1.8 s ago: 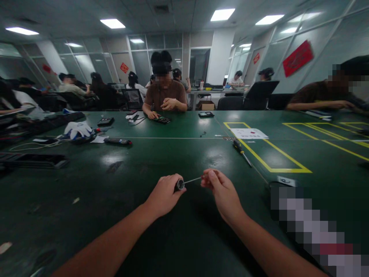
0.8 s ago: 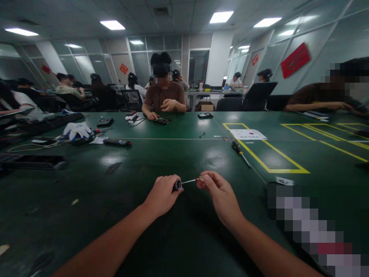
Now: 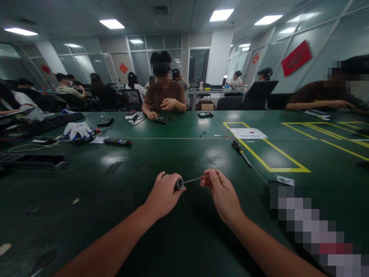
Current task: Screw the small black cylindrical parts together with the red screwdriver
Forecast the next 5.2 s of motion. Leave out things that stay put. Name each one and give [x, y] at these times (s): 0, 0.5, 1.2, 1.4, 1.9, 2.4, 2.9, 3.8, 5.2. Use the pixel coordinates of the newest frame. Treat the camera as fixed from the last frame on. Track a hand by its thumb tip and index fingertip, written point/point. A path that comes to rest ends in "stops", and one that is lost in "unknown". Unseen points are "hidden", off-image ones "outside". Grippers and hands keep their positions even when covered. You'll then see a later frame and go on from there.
right hand: [210, 169]/[204, 173] [205, 171]/[201, 173] [207, 170]/[202, 174] [203, 173]/[200, 174] [206, 171]/[202, 174] [208, 169]/[204, 172] [203, 173]/[200, 174] [206, 170]/[203, 177] [206, 171]/[201, 175]

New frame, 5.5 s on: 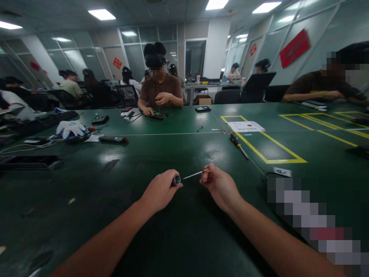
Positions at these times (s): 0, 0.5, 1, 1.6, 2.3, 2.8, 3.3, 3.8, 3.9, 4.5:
right hand: [209, 162]/[206, 170] [205, 165]/[200, 169] [204, 166]/[200, 169] [203, 167]/[199, 169] [203, 166]/[198, 169] [209, 162]/[204, 166] [203, 167]/[198, 168] [204, 167]/[199, 168] [204, 167]/[199, 168] [199, 170]/[196, 169]

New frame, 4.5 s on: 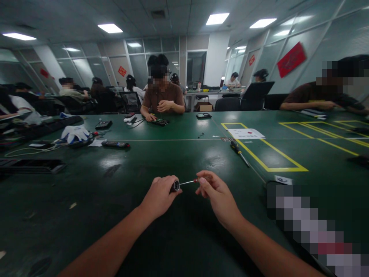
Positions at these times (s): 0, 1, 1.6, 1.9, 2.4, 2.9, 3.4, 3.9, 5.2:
right hand: [199, 177]/[196, 176] [208, 170]/[203, 174] [201, 175]/[197, 176] [202, 175]/[200, 176] [207, 169]/[204, 176] [203, 173]/[199, 175] [206, 171]/[197, 179] [205, 170]/[201, 175] [202, 174]/[199, 175]

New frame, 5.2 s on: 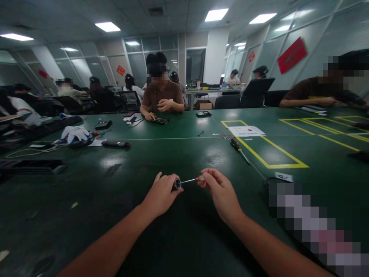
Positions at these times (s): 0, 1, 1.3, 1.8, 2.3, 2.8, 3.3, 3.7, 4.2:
small black cylindrical part: [176, 184] [177, 184] [176, 184] [181, 191] [177, 185] [176, 184] [176, 184] [181, 188] [177, 185]
small red screwdriver: [196, 179] [197, 178] [196, 180] [200, 182] [198, 178] [197, 178] [197, 180] [203, 187] [197, 177]
left hand: [181, 190]/[180, 187] [182, 189]/[180, 187] [181, 190]/[179, 188] [185, 195]/[184, 193] [182, 189]/[180, 187] [181, 188]/[179, 186] [181, 190]/[179, 188] [184, 192]/[184, 191] [183, 190]/[181, 188]

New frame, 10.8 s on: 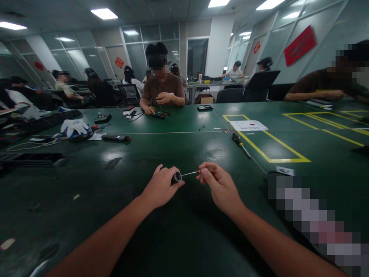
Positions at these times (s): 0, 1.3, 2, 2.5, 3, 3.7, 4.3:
right hand: [201, 168]/[198, 168] [210, 159]/[207, 163] [205, 164]/[197, 169] [206, 161]/[201, 166] [207, 162]/[201, 164] [206, 164]/[201, 167] [206, 166]/[200, 167]

